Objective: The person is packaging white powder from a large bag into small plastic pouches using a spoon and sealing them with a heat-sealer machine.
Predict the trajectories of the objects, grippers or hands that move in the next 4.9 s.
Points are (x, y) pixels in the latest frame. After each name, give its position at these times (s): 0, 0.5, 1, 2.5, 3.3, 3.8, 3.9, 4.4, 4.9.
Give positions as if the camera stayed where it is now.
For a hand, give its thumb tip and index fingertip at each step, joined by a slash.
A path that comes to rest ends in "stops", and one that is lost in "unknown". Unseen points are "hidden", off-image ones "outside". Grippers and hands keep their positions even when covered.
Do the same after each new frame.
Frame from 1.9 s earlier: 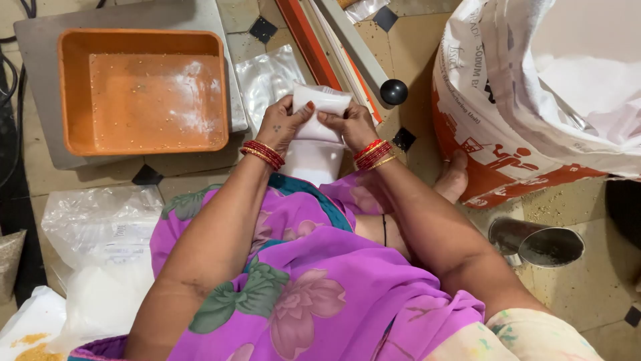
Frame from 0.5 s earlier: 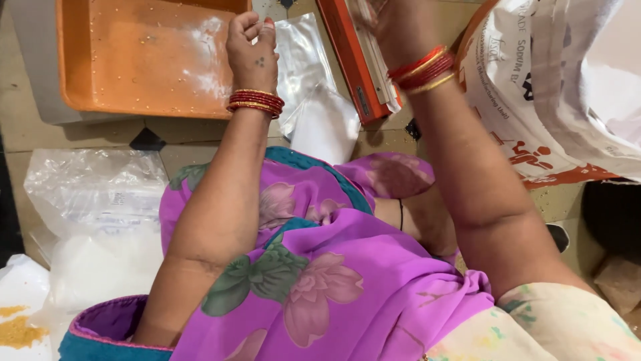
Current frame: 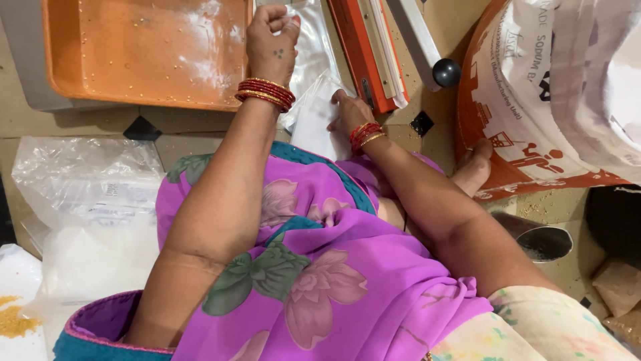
small pouch of white powder: (322, 100) (332, 93) (335, 97) (344, 105) (343, 76) (334, 81) (339, 74) (334, 80) (331, 82)
long metal spoon: hidden hidden hidden hidden hidden hidden (593, 84) (572, 67) (605, 92)
left hand: (299, 17)/(288, 12) (323, 78)/(318, 76) (331, 84)/(322, 72) (337, 90)/(324, 95) (337, 67)/(322, 87) (322, 75)/(339, 73) (322, 76)/(341, 74) (322, 83)/(338, 56) (320, 83)/(336, 58)
right hand: (331, 129)/(336, 100) (345, 88)/(350, 76) (343, 73)/(348, 63) (353, 59)/(350, 69) (362, 65)/(357, 62) outside (610, 96)/(611, 109) (591, 95)/(593, 104) (640, 105)/outside

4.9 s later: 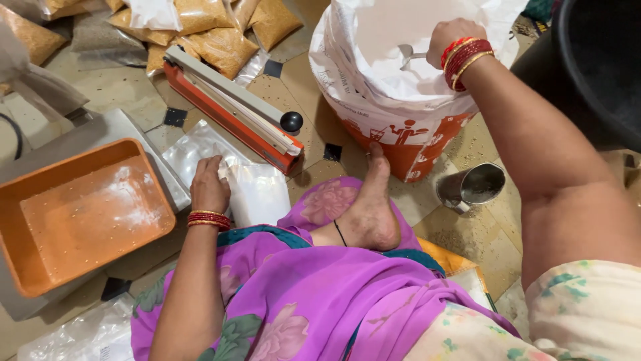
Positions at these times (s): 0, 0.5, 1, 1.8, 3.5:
small pouch of white powder: (227, 173) (225, 166) (246, 149) hidden hidden
long metal spoon: (419, 55) (399, 45) (415, 33) (481, 51) hidden
left hand: (219, 180)/(219, 157) (222, 181)/(216, 155) (248, 168)/(246, 138) (376, 43)/(378, 41) (375, 42)/(373, 30)
right hand: (444, 48)/(448, 46) (412, 53)/(416, 50) (442, 51)/(444, 37) (528, 69)/(530, 49) unknown

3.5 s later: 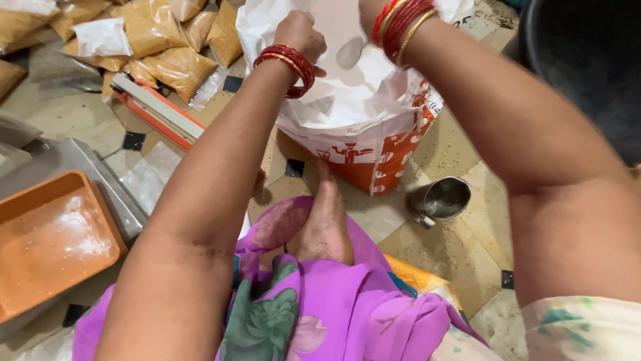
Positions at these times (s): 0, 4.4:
left hand: (318, 42)/(317, 28) outside

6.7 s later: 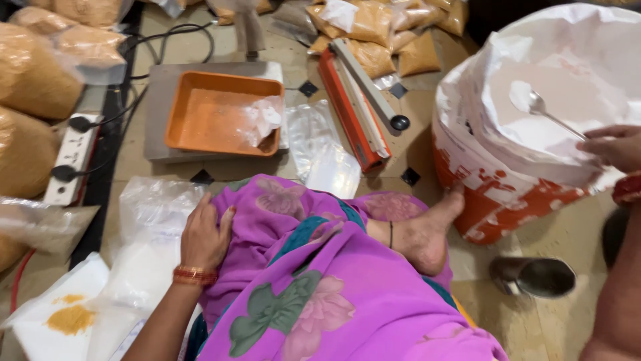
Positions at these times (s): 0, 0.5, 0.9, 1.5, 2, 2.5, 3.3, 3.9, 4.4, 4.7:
small pouch of white powder: (263, 119) (263, 119) (263, 119) (263, 119) (263, 119) (263, 119) (260, 125) (294, 142) (341, 173) (339, 170)
long metal spoon: (559, 121) (584, 111) (452, 115) (280, 114) (324, 105) (604, 91) hidden hidden hidden hidden
left hand: (232, 211)/(215, 214) (238, 240)/(224, 242) (242, 235)/(226, 240) (247, 241)/(232, 241) (247, 241)/(233, 244) (251, 247)/(241, 250) (268, 145)/(268, 138) (273, 148)/(275, 147) (320, 173)/(322, 176) (324, 174)/(326, 178)
right hand: (580, 143)/(587, 138) (618, 139)/(629, 130) (493, 132)/(496, 118) (302, 122)/(312, 121) (360, 111)/(361, 102) (620, 122)/(622, 124) (447, 245)/(459, 218) (394, 217)/(393, 179) (358, 188)/(359, 187) (345, 178)/(350, 171)

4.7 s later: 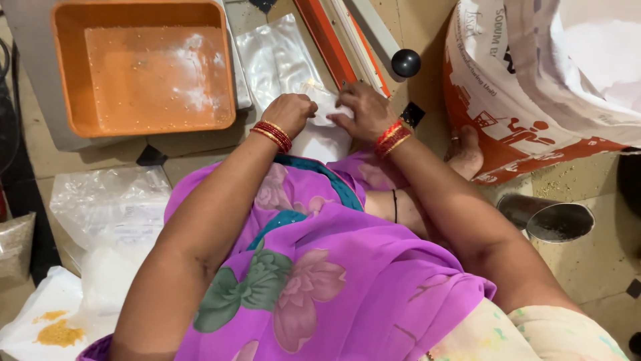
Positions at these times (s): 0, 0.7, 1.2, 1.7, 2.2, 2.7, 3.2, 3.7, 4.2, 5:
small pouch of white powder: (325, 107) (324, 105) (318, 107) (320, 93) (327, 84) (319, 81) (317, 65) (316, 65) (313, 62) (315, 59)
orange heat sealer with grey lever: (349, 42) (349, 42) (349, 42) (349, 42) (349, 42) (349, 42) (349, 42) (309, 16) (309, 24) (314, 23)
left hand: (307, 112)/(310, 116) (308, 111)/(308, 115) (295, 101)/(299, 105) (309, 81)/(307, 76) (323, 50)/(310, 31) (315, 74)/(300, 93) (323, 58)/(309, 67) (324, 60)/(305, 71) (325, 56)/(309, 65) (327, 53)/(320, 58)
right hand: (334, 119)/(339, 109) (335, 119)/(337, 105) (346, 115)/(343, 111) (339, 96)/(344, 96) (346, 81)/(350, 78) (349, 75)/(349, 77) (355, 64)/(350, 70) (378, 27)/(375, 19) (356, 44)/(363, 40) (357, 36)/(364, 41)

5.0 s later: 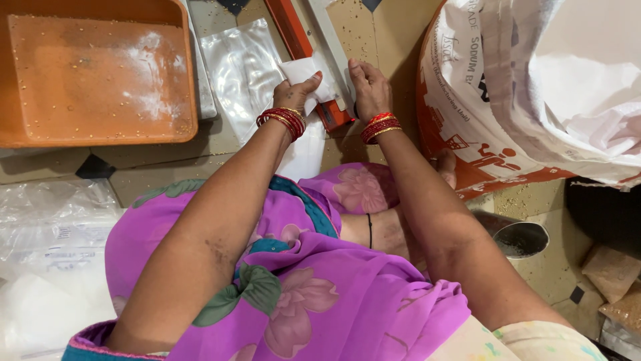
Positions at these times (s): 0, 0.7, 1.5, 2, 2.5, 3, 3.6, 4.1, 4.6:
small pouch of white powder: (307, 79) (305, 75) (297, 102) (302, 94) (307, 99) (308, 103) (304, 103) (305, 106) (310, 107)
orange heat sealer with grey lever: (312, 46) (331, 52) stops
left hand: (319, 74)/(311, 77) (316, 72)/(301, 71) (296, 121)/(291, 116) (307, 114)/(299, 104) (311, 114)/(302, 110) (309, 115)/(302, 102) (306, 98)/(304, 95) (309, 100)/(300, 104) (307, 102)/(304, 97)
right hand: (351, 60)/(356, 64) (373, 98)/(361, 102) (303, 116)/(301, 107) (309, 104)/(304, 97) (311, 104)/(306, 99) (312, 106)/(307, 99) (318, 94)/(308, 94) (318, 95)/(309, 95) (330, 92)/(317, 91)

